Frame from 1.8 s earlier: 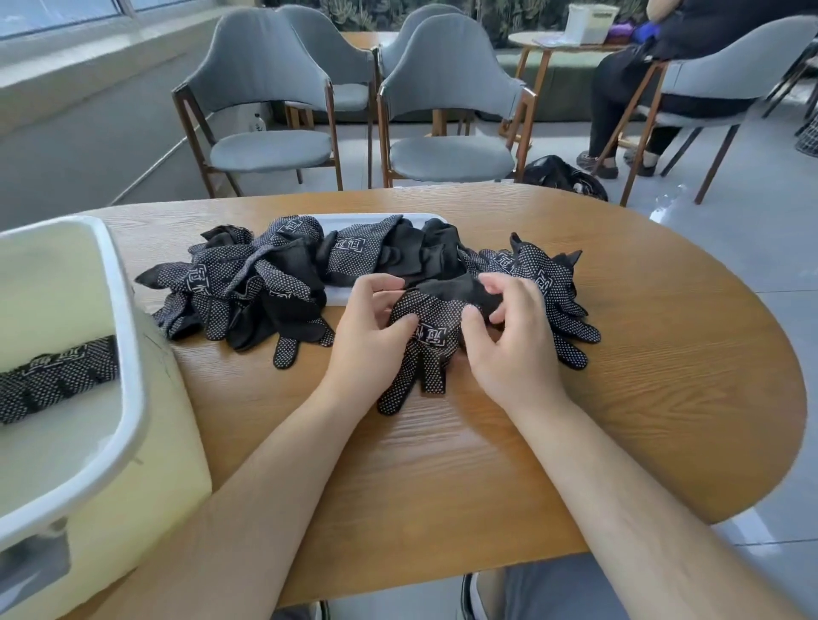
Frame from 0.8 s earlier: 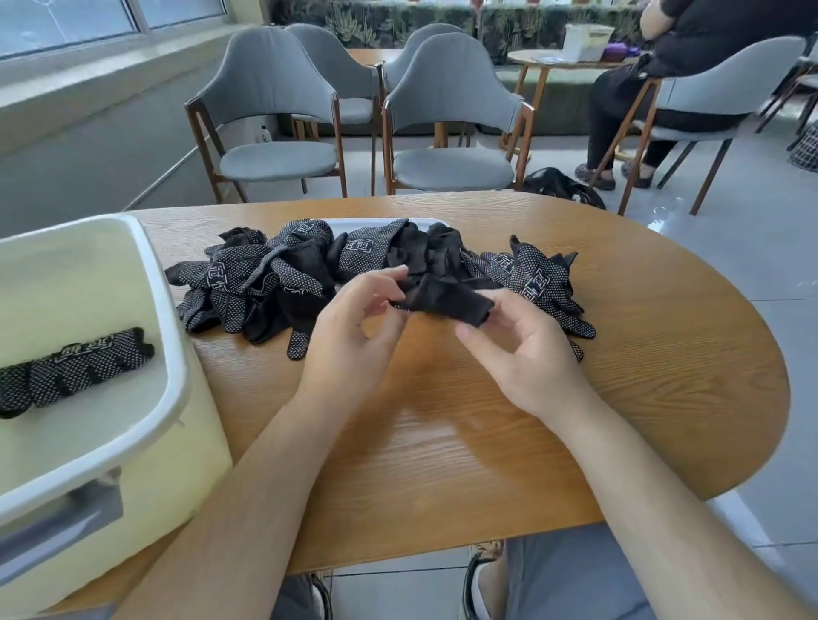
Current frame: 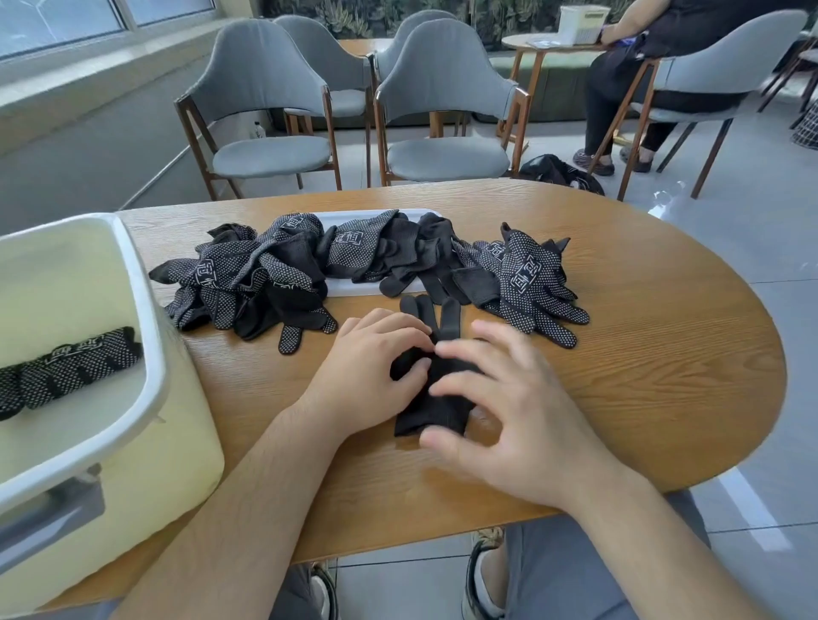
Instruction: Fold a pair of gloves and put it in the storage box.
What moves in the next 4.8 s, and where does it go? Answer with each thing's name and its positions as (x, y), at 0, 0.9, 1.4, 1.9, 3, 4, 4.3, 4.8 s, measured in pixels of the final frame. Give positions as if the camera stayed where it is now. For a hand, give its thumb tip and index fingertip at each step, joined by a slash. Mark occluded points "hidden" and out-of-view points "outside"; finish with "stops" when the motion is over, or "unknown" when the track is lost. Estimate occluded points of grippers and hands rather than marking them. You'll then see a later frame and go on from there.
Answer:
black dotted work glove: (432, 373) (444, 387) (445, 386) (444, 385) (433, 449) (433, 449) (433, 449) (442, 447)
black dotted work glove: (530, 281) (530, 281) (558, 259) (519, 224) (438, 318) (429, 370) (429, 384) (428, 386)
left hand: (424, 361)/(430, 354) (449, 374)/(446, 328) (444, 359)/(441, 338) (440, 353)/(438, 336) (429, 311)/(425, 297) (397, 429)/(414, 405) (425, 469)/(429, 437) (424, 442)/(425, 428)
right hand: (431, 433)/(434, 398) (486, 305)/(483, 291) (484, 301)/(492, 291) (543, 200)/(535, 204) (455, 294)/(448, 292) (458, 432)/(440, 406) (467, 450)/(441, 428) (465, 475)/(455, 427)

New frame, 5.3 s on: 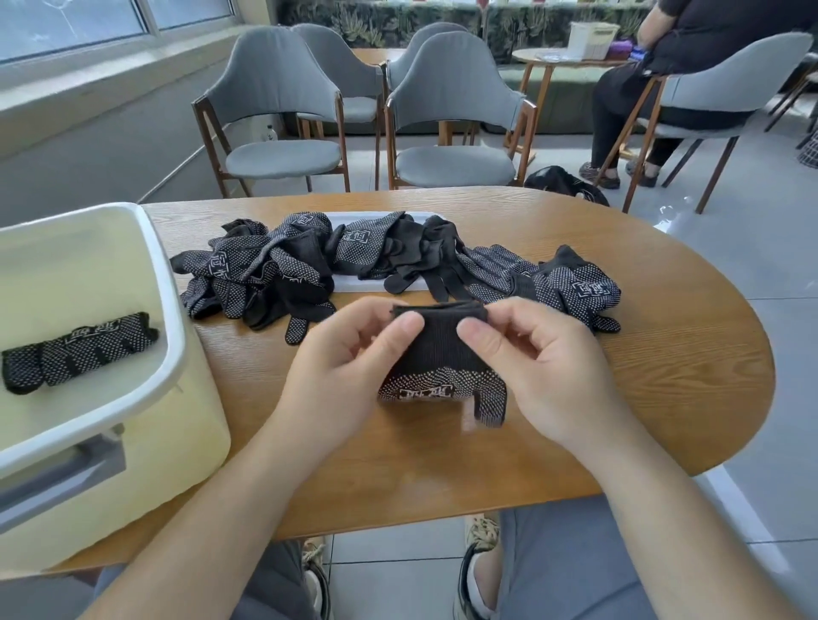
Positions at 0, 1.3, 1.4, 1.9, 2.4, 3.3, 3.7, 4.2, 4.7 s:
black dotted work glove: (441, 358) (433, 416) (433, 427) hidden hidden hidden hidden hidden hidden
black dotted work glove: (441, 362) (426, 360) (429, 364) (446, 371) (445, 377) (448, 375) (445, 381) (446, 381) (435, 381)
left hand: (419, 317)/(419, 333) (399, 420)/(408, 392) (417, 444)/(423, 405) (466, 379)/(450, 364) (467, 398)/(451, 368) (467, 404)/(463, 351) (464, 402)/(463, 344) (463, 401)/(462, 343) (428, 404)/(409, 397)
right hand: (463, 320)/(463, 334) (460, 427)/(461, 417) (463, 442)/(459, 429) (463, 340)/(464, 338) (469, 348)/(474, 339) (455, 300)/(456, 301) (440, 306)/(440, 304) (405, 305)/(409, 304) (372, 329)/(376, 327)

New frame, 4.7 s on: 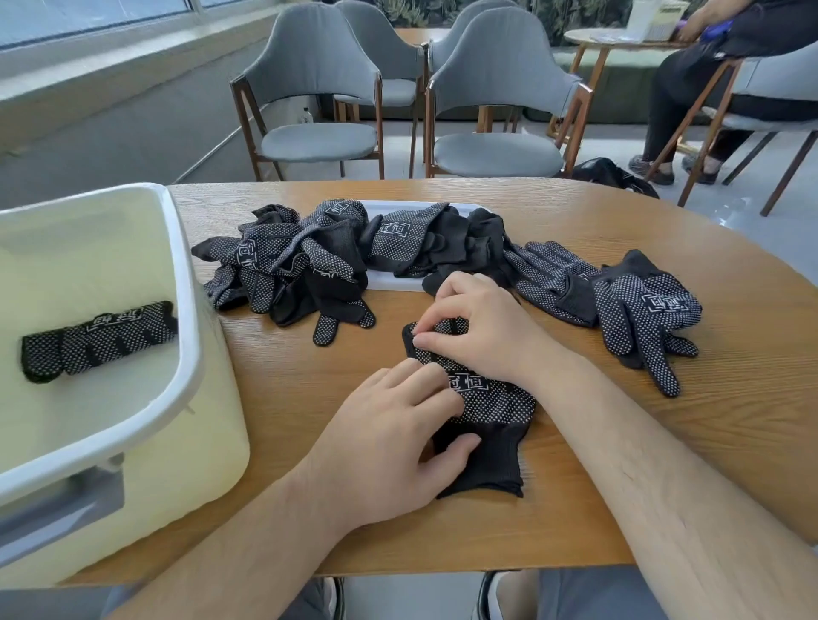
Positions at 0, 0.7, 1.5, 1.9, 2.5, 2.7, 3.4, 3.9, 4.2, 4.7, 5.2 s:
left hand: (472, 431)/(449, 420) (453, 405)/(433, 358) (477, 371)/(448, 312) (480, 376)/(467, 313) (478, 377)/(466, 316) (481, 376)/(470, 319) (498, 405)/(488, 329) (426, 343)/(423, 333) (442, 350)/(436, 338) (482, 391)/(475, 341) (489, 422)/(473, 406)
right hand: (410, 337)/(413, 334) (430, 312)/(429, 311) (450, 303)/(451, 300) (484, 313)/(487, 316) (476, 307)/(481, 312) (485, 302)/(487, 302) (504, 353)/(505, 328) (484, 309)/(475, 305) (492, 309)/(479, 305) (483, 325)/(486, 311) (497, 399)/(490, 390)

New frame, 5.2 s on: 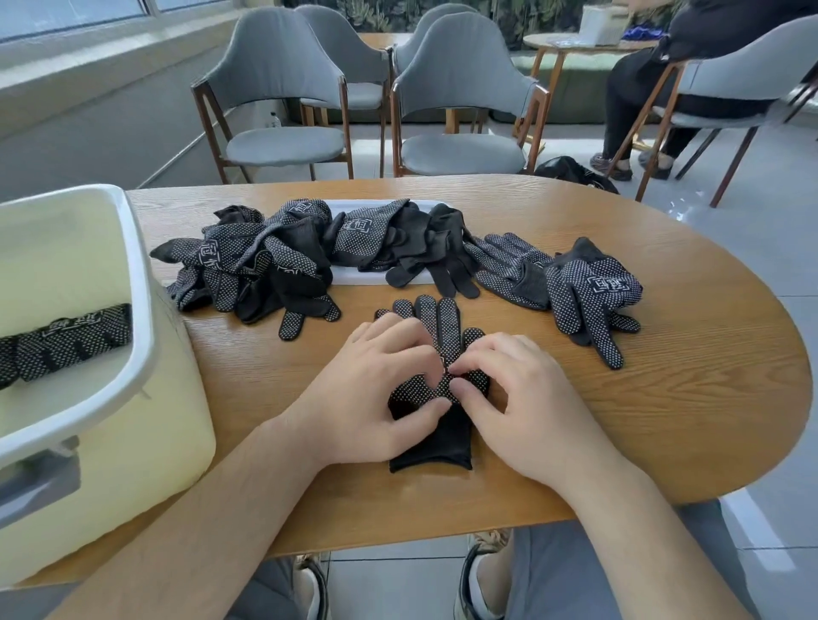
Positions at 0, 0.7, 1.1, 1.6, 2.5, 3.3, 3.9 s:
black dotted work glove: hidden (438, 407) (432, 412) (431, 398) (433, 387) (434, 385) (435, 364)
black dotted work glove: (435, 381) (433, 364) (429, 369) (431, 370) (433, 381) (434, 384) (435, 364)
left hand: (448, 399)/(433, 386) (433, 415)/(420, 407) (440, 423)/(422, 407) (419, 390)/(420, 381) (414, 380)/(416, 361) (415, 393)/(410, 371) (424, 390)/(417, 348)
right hand: (455, 378)/(450, 371) (427, 456)/(435, 397) (451, 426)/(463, 428) (443, 391)/(439, 382) (452, 381)/(443, 362) (458, 396)/(446, 362) (461, 322)/(462, 348)

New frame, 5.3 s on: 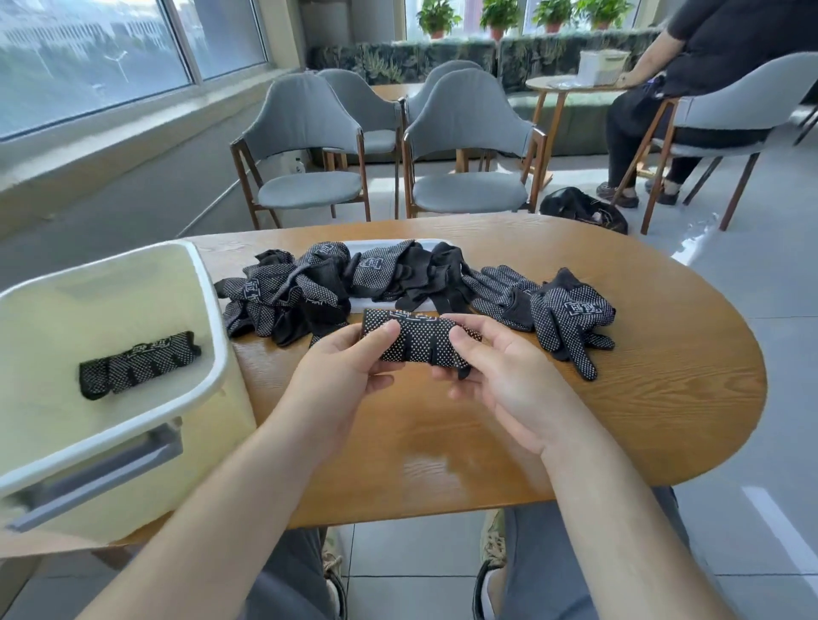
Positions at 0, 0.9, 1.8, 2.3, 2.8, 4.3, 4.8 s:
black dotted work glove: (422, 339) (89, 346) (143, 383) (151, 385) (138, 379) hidden hidden
black dotted work glove: (422, 339) (87, 346) (140, 383) (148, 385) stops
black dotted work glove: (571, 316) hidden hidden hidden hidden (564, 298) (474, 306)
left hand: (393, 326)/(402, 330) (52, 344)/(82, 328) (119, 383)/(109, 370) unknown
right hand: (450, 332)/(438, 323) (119, 326)/(119, 331) (152, 376)/(173, 349) (164, 378)/(182, 365) (155, 326)/(170, 328) (536, 321)/(557, 297) (457, 327)/(462, 307)

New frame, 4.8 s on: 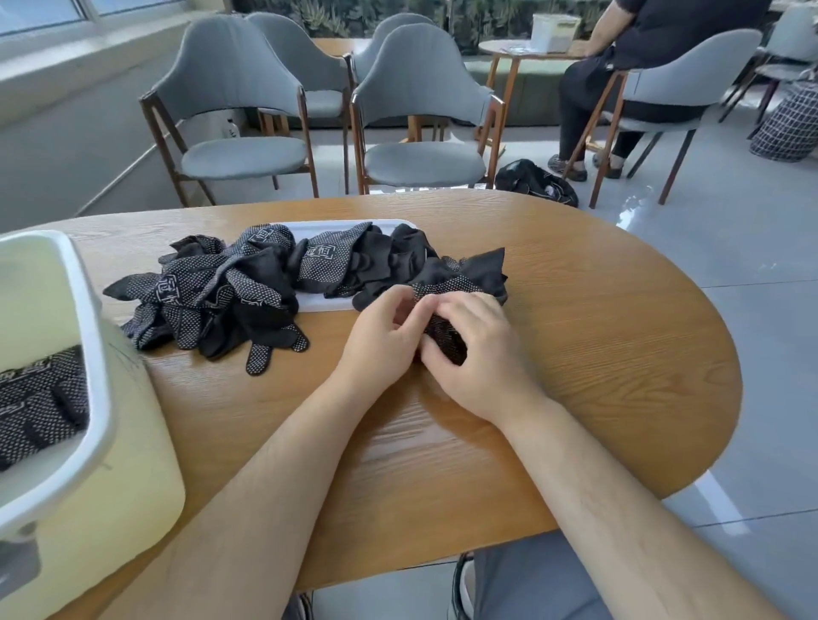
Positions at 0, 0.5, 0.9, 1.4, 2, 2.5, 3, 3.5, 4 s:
black dotted work glove: (445, 307) (429, 316) (415, 301) (397, 309) (388, 361) (393, 392) (396, 420) stops
black dotted work glove: (483, 275) (483, 275) (483, 275) (483, 275) (483, 275) (483, 275) (497, 303) (516, 299) (509, 310)
left hand: (431, 296)/(427, 310) (397, 303)/(404, 283) (376, 302)/(373, 276) (364, 284)/(375, 264) (356, 423)/(368, 415) (344, 423)/(359, 426) (449, 352)/(439, 323) (476, 299)/(471, 279) (491, 271)/(486, 269)
right hand: (427, 335)/(431, 308) (462, 312)/(474, 278) (484, 290)/(469, 299) (415, 294)/(409, 284) (425, 414)/(402, 405) (387, 474)/(377, 455) (512, 290)/(533, 271) (530, 313)/(530, 253) (518, 281)/(516, 253)

